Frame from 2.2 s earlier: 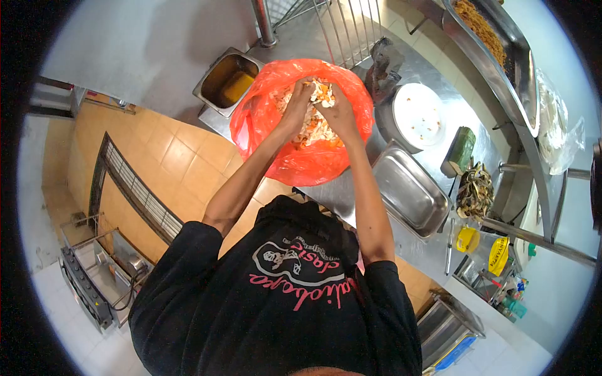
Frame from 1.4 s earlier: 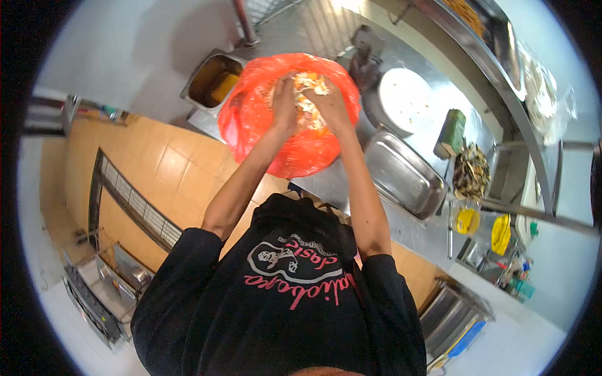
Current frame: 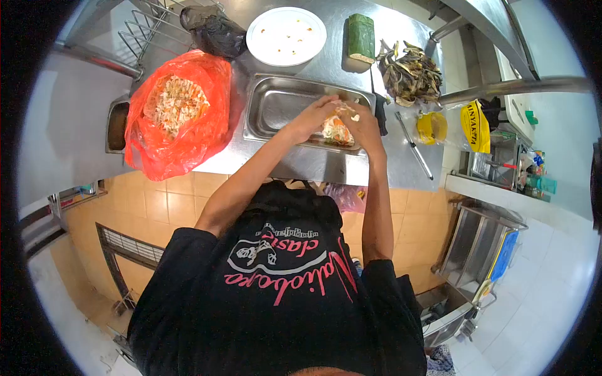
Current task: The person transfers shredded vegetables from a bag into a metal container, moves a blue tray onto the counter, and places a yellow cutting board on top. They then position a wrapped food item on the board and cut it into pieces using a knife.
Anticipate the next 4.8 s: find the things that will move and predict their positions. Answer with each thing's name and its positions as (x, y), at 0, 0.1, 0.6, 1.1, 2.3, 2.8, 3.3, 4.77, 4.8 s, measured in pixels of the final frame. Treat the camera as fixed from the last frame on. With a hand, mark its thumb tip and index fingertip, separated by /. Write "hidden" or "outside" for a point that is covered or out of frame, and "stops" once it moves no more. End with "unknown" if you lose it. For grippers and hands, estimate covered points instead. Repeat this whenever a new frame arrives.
handful of shredded vegetables: hidden hidden hidden hidden (168, 103) (171, 90) (212, 67) (324, 116) (324, 117)
left hand: (336, 101)/(338, 97) (334, 103)/(337, 96) (310, 96)/(318, 82) (186, 89)/(191, 80) (162, 113)/(158, 95) (156, 92)/(164, 81) (191, 68)/(206, 53) (309, 117)/(310, 102) (310, 118)/(312, 103)
right hand: (340, 116)/(348, 99) (341, 114)/(350, 97) (354, 100)/(358, 101) (238, 70)/(237, 78) (176, 102)/(173, 88) (167, 89)/(171, 84) (208, 65)/(214, 60) (339, 108)/(340, 105) (339, 108)/(341, 104)

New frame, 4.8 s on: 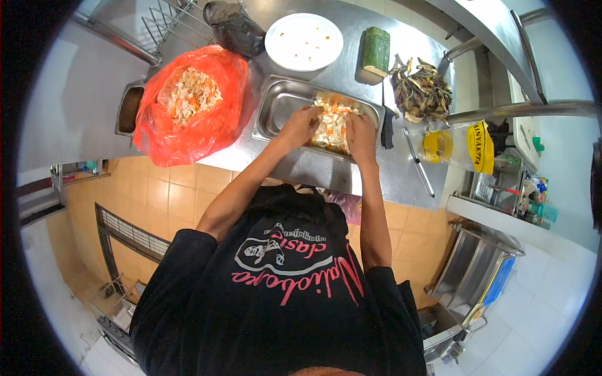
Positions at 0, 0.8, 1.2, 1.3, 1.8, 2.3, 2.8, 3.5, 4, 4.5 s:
left hand: (319, 124)/(323, 110) (311, 135)/(315, 117) (319, 130)/(326, 107) (321, 130)/(328, 111) (331, 124)/(337, 104) (310, 133)/(312, 126) (318, 122)/(318, 117) (321, 119)/(327, 105) (288, 111)/(289, 103) (279, 131)/(292, 117)
right hand: (349, 117)/(350, 114) (359, 124)/(356, 115) (358, 125)/(354, 117) (356, 131)/(352, 124) (354, 124)/(354, 121) (350, 130)/(351, 131) (350, 125)/(350, 121) (351, 124)/(348, 119) (376, 128)/(380, 119) (366, 138)/(363, 140)

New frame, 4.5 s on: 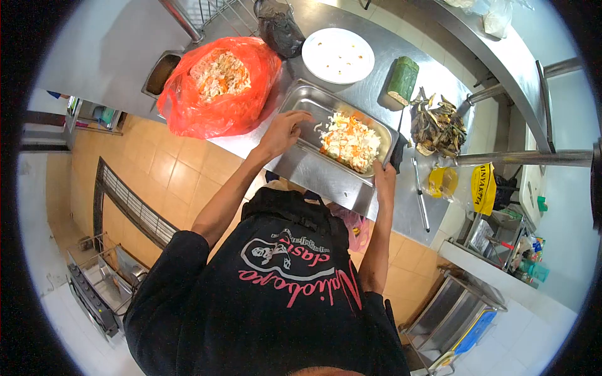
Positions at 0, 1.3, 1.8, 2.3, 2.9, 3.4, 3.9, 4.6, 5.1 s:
rectangular steel pan: (337, 132) (331, 127) (316, 113) (249, 84) (222, 75) (224, 71) (218, 72) stops
handful of shredded vegetables: (350, 142) (348, 139) (334, 126) (272, 88) (242, 78) (240, 74) (235, 72) stops
left hand: (296, 130)/(311, 120) (277, 111)/(279, 93) (254, 97)/(257, 85) (182, 86)/(182, 80) (170, 88)/(168, 84) (176, 68)/(175, 58) (301, 100)/(309, 94) (337, 143)/(345, 138) (337, 121)/(344, 114)
right hand: (376, 159)/(373, 161) (374, 159)/(372, 164) (366, 144)/(362, 152) (299, 90)/(303, 105) (258, 65)/(265, 78) (294, 85)/(299, 86) (371, 145)/(371, 140) (395, 163)/(397, 157) (387, 145)/(389, 139)

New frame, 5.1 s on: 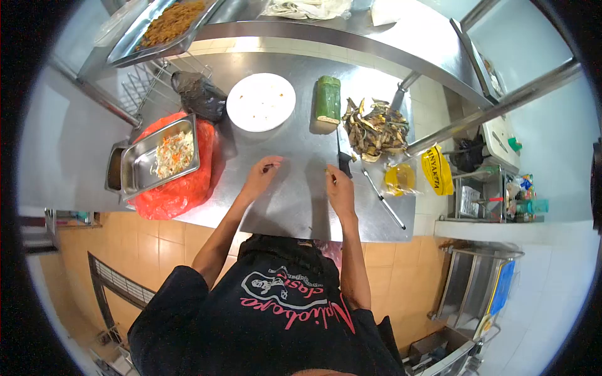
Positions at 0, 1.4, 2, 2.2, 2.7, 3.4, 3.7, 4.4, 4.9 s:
black-handled knife: (343, 153) (348, 158) (348, 173) (350, 173) stops
left hand: (276, 166)/(280, 158) (266, 155)/(270, 148) (280, 154)/(284, 148) (298, 166)/(303, 160) (335, 173)/(338, 168) (344, 164)/(343, 157) (374, 171)/(375, 165) (324, 119)/(316, 101) (318, 125)/(315, 111)
right hand: (328, 171)/(328, 164) (346, 182)/(356, 171) (350, 198)/(361, 185) (352, 196)/(361, 184) (356, 195)/(367, 182) (421, 198)/(414, 202) (383, 197)/(378, 200) (360, 197)/(368, 185) (354, 193)/(367, 181)

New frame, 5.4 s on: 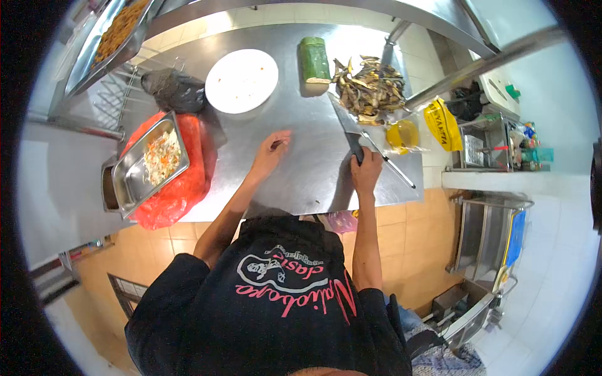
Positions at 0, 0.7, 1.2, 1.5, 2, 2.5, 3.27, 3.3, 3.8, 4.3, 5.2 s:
black-handled knife: (351, 133) (351, 134) (356, 140) (358, 143) (357, 144) (361, 145) (343, 133) (343, 134) (344, 140) (352, 145) (355, 145)
left hand: (286, 141)/(289, 133) (289, 157)/(292, 151) (288, 166)/(293, 160) (295, 176)/(298, 170) (295, 180)/(299, 173) (286, 155)/(293, 150) (247, 132)/(253, 127) (243, 129)/(248, 125) (300, 133)/(300, 126) (302, 139)/(302, 132) (291, 120)/(294, 115)
right hand: (354, 155)/(365, 144) (352, 157)/(363, 145) (356, 169)/(356, 165) (361, 182)/(362, 174) (361, 184)/(363, 171) (376, 173)/(379, 159) (348, 155)/(357, 137) (348, 156)/(356, 138) (344, 161)/(354, 145) (365, 162)/(369, 149) (374, 158)/(369, 149)

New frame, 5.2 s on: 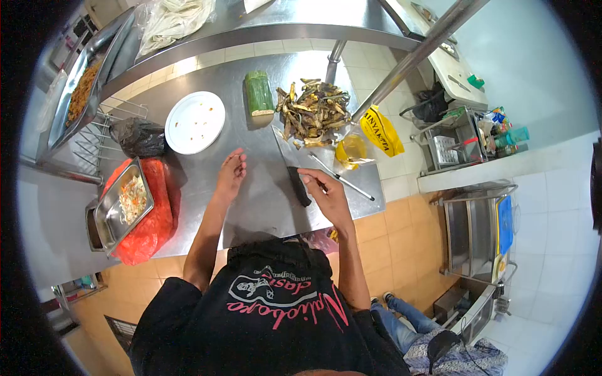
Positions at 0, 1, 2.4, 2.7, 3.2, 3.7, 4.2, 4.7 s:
black-handled knife: (291, 168) (291, 168) (263, 149) (266, 153) (269, 154) (277, 161) (277, 161) (288, 173)
left hand: (237, 154)/(241, 149) (243, 161)/(244, 151) (161, 147)/(154, 156) (155, 142)/(155, 145) (149, 136)/(149, 143) (177, 148)/(169, 149) (216, 154)/(217, 139) (244, 161)/(249, 145)
right hand: (305, 178)/(302, 171) (305, 186)/(301, 181) (259, 163)/(261, 151) (263, 169)/(265, 157) (268, 170)/(270, 160) (284, 171)/(286, 161) (281, 176)/(281, 167) (257, 176)/(262, 173)

